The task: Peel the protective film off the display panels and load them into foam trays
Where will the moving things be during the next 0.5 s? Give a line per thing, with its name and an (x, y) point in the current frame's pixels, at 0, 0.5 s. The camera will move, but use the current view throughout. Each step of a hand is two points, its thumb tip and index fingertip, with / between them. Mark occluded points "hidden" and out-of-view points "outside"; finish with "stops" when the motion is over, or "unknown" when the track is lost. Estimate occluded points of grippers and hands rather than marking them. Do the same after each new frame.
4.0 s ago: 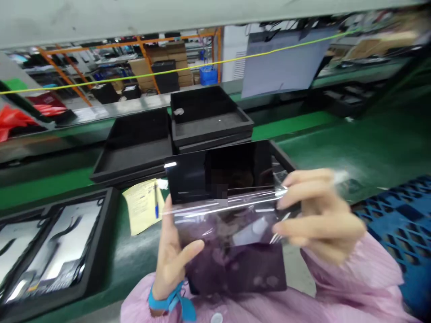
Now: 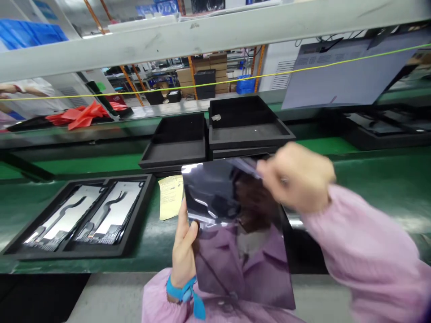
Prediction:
black display panel with film: (237, 233) (89, 260)
black foam tray with white label: (246, 121) (214, 125)
left hand: (193, 219)/(181, 199) (41, 299)/(15, 296)

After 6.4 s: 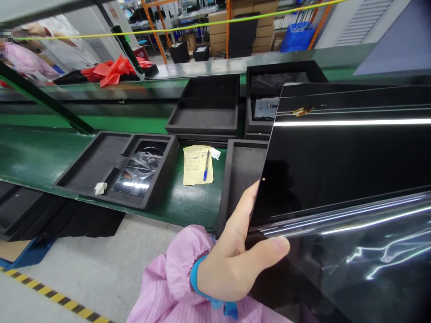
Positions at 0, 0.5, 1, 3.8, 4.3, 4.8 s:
black display panel with film: (347, 206) (351, 192) (299, 205) (71, 141) (106, 157) (95, 164)
empty black foam tray: (246, 175) (246, 175) (246, 175) (246, 175) (246, 175) (330, 68)
left hand: (290, 240)/(274, 170) (274, 236)/(269, 177) (239, 214)/(231, 181) (38, 140)/(32, 138) (100, 150)/(96, 148) (179, 187)/(187, 168)

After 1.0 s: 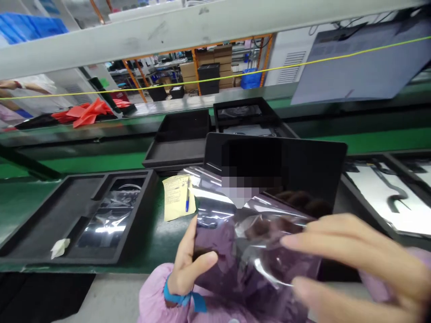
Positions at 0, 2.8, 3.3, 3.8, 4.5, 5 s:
black display panel with film: (266, 224) (26, 193) (71, 204) (53, 218) stops
display panel with silver back: hidden hidden hidden (234, 215) (238, 208) (278, 251)
empty black foam tray: (208, 209) (208, 209) (208, 209) (257, 117) (240, 129) (240, 129)
left hand: (213, 247)/(206, 210) outside (64, 197)/(59, 196) (155, 228)/(164, 203) (201, 217)/(204, 203) (250, 236)/(250, 203)

